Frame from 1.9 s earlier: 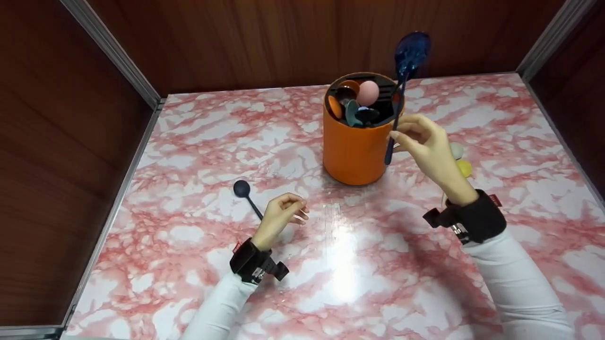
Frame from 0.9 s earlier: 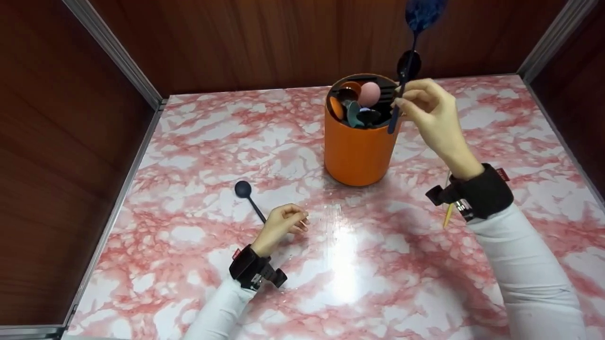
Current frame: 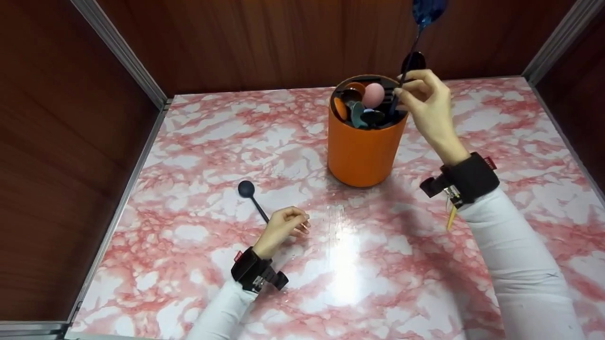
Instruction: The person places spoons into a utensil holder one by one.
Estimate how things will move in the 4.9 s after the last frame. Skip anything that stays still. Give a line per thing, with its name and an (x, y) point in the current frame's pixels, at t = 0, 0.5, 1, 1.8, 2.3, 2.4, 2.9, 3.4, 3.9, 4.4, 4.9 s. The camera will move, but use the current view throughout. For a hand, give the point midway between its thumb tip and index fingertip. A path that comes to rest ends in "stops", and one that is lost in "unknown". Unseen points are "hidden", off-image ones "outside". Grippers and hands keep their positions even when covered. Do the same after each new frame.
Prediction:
translucent blue spoon: (412, 52) (405, 56) (403, 67) hidden hidden hidden hidden hidden hidden hidden hidden
left hand: (313, 215) (313, 215) (314, 216) (313, 216) (312, 216) (311, 216) (310, 215) (308, 214) (304, 212) (301, 211) (299, 211)
right hand: (402, 83) (397, 93) (396, 97) (402, 95) (409, 103) (410, 104) (409, 116) (406, 134) (400, 151) (400, 164) (401, 173)

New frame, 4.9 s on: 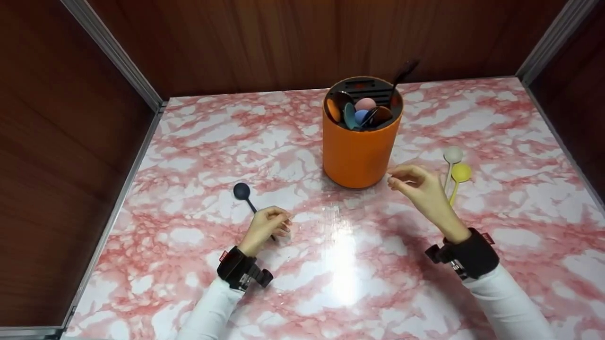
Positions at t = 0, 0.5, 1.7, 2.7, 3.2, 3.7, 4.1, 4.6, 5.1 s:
dark navy round spoon: (253, 209) (253, 209) (253, 209) (254, 210) (255, 209) (256, 208) (255, 207) (261, 202) (276, 200)
left hand: (294, 213) (286, 211) (256, 201) (255, 199) (257, 198) (259, 196) (263, 192) (267, 186) (281, 183)
right hand: (394, 174) (397, 179) (405, 188) (407, 191) (404, 193) (404, 195) (404, 196) (402, 198) (398, 198)

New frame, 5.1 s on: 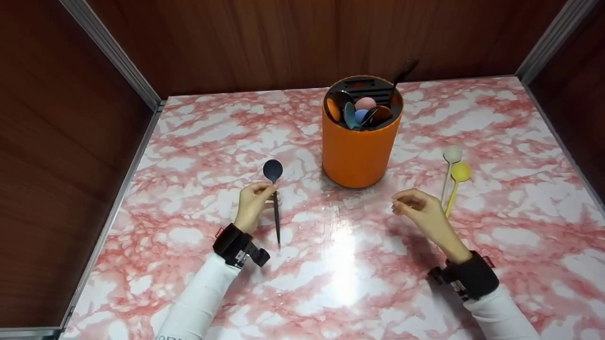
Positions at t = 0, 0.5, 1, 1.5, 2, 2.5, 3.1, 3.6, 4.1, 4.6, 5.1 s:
dark navy round spoon: (275, 200) (286, 199) (292, 191) (300, 187) (313, 188) (323, 191) (334, 198) (336, 200) (338, 201) (342, 198) (346, 193)
left hand: (280, 183) (290, 182) (297, 175) (302, 173) (313, 175) (323, 178) (333, 183) (337, 187) (339, 189) (338, 191) (325, 197)
right hand: (398, 198) (394, 199) (389, 198) (378, 198) (361, 202) (350, 203) (346, 210) (346, 212) (346, 214) (350, 212) (353, 205)

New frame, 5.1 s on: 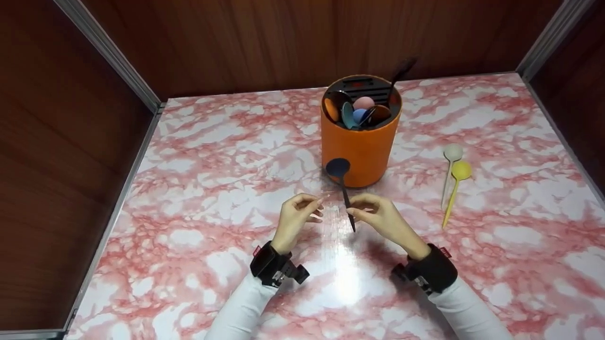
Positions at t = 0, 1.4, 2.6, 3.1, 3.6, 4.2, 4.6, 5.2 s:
dark navy round spoon: (345, 193) (369, 161) (399, 113) (404, 85) (403, 67) (399, 68) (392, 78) (395, 84)
left hand: (325, 197) (314, 208) (312, 212) stops
right hand: (352, 205) (374, 176) (400, 133) (400, 106) (395, 91) (391, 89) (390, 94) (390, 100)

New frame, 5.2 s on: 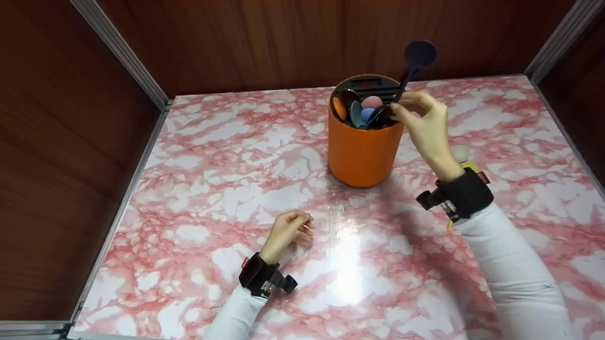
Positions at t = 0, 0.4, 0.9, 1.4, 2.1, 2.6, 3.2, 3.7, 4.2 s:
dark navy round spoon: (404, 84) (396, 94) hidden hidden hidden hidden hidden hidden hidden
right hand: (398, 100) (400, 101) (413, 105) (427, 113) (452, 128) (462, 143) (461, 162) (470, 171) (472, 175)

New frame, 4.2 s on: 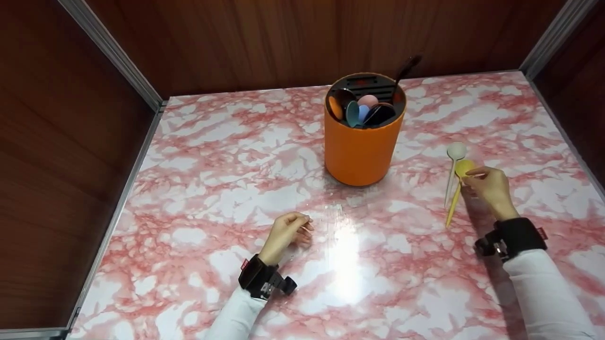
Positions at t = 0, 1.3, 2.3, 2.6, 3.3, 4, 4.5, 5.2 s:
yellow plastic spoon: (458, 191) (457, 191) (458, 192) (459, 187) (458, 166) (451, 149) (444, 130) (437, 100)
right hand: (469, 172) (460, 182) (460, 182) (461, 178) (461, 154) (455, 136) (449, 121) (444, 91)

